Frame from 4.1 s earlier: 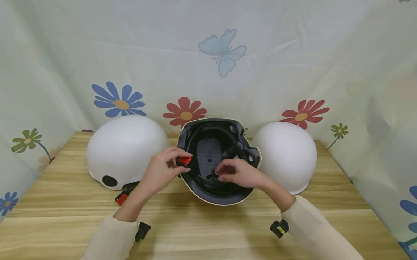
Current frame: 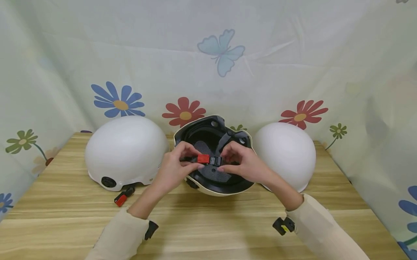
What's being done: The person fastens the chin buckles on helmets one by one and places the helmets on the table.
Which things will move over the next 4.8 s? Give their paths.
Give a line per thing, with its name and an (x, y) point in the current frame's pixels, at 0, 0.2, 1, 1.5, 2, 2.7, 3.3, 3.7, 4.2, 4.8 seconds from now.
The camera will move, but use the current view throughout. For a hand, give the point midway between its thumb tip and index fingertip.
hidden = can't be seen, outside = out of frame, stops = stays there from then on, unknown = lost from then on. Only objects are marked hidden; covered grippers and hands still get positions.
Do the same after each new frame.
left hand: (196, 159) (197, 161) (197, 158) (198, 159) (198, 159) (198, 159) (198, 159) (201, 160) (200, 168) (192, 173)
right hand: (217, 163) (216, 163) (215, 161) (215, 163) (215, 164) (215, 165) (215, 166) (214, 166) (218, 167) (229, 180)

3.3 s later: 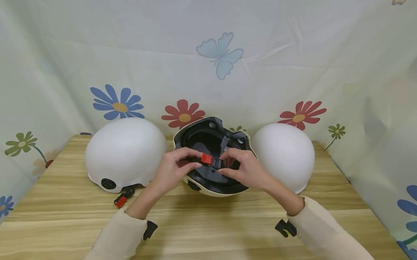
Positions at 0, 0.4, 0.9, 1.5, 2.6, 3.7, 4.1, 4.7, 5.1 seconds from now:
cream helmet: (214, 157) (214, 157) (214, 157) (214, 159) (216, 156) (210, 148) (208, 147) (221, 148) (219, 148)
left hand: (198, 161) (200, 162) (200, 169) (192, 175) (193, 174) (204, 176) (202, 166) (195, 150) (191, 149)
right hand: (215, 167) (213, 167) (218, 168) (228, 181) (232, 180) (235, 161) (243, 153) (244, 156) (246, 155)

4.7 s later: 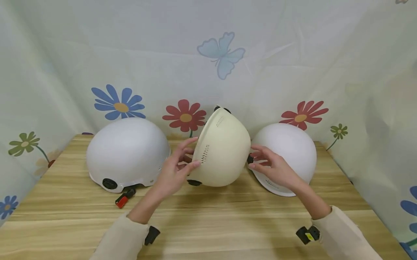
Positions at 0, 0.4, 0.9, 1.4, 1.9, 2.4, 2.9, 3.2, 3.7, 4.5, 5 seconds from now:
cream helmet: (222, 149) (219, 149) (215, 159) (214, 158) (213, 158) (212, 159) (211, 159) (212, 159) (212, 155) stops
left hand: (196, 150) (192, 149) (179, 148) (178, 151) (179, 153) (178, 155) (179, 157) (179, 157) (179, 152) (180, 153) (170, 159)
right hand: (245, 156) (247, 156) (249, 154) (247, 157) (244, 158) (242, 159) (240, 161) (240, 161) (239, 155) stops

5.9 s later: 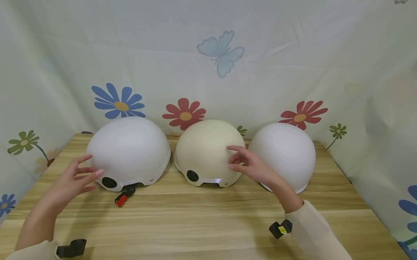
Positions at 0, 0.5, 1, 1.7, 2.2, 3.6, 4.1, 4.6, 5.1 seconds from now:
white helmet: (128, 153) (128, 153) (128, 153) (128, 153) (128, 153) (125, 149) (120, 145) (115, 141) (126, 138)
left hand: (96, 162) (91, 168) (91, 171) (91, 171) (92, 171) (91, 168) (86, 159) (81, 153) (105, 153)
right hand: (223, 157) (205, 164) (184, 168) (167, 158) (156, 153) (150, 154) (150, 154) (154, 153) (156, 154)

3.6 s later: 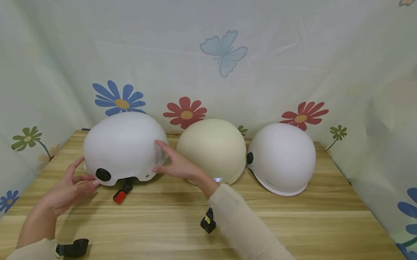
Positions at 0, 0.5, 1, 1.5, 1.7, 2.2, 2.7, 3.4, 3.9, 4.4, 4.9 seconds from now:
white helmet: (126, 148) (121, 144) (116, 140) (127, 137) (136, 140) (142, 146) (141, 148) (140, 149) (139, 147) (140, 151) (141, 159)
left hand: (92, 167) (86, 158) (81, 151) (106, 152) (115, 155) (130, 167) (136, 176) (146, 179) (149, 175) (144, 183) (116, 187)
right hand: (151, 153) (151, 153) (155, 152) (157, 154) (159, 152) (176, 143) (177, 149) (179, 153) (179, 153) (183, 146) (178, 147)

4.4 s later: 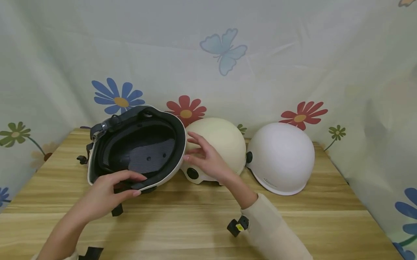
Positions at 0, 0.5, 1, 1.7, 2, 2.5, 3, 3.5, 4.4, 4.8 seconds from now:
white helmet: (137, 150) (138, 158) (139, 165) (137, 171) stops
left hand: (142, 183) (112, 188) (97, 169) (89, 158) (90, 154) (94, 151) (93, 149) (93, 146) (77, 131) (79, 138)
right hand: (182, 145) (178, 146) (187, 156) (181, 162) stops

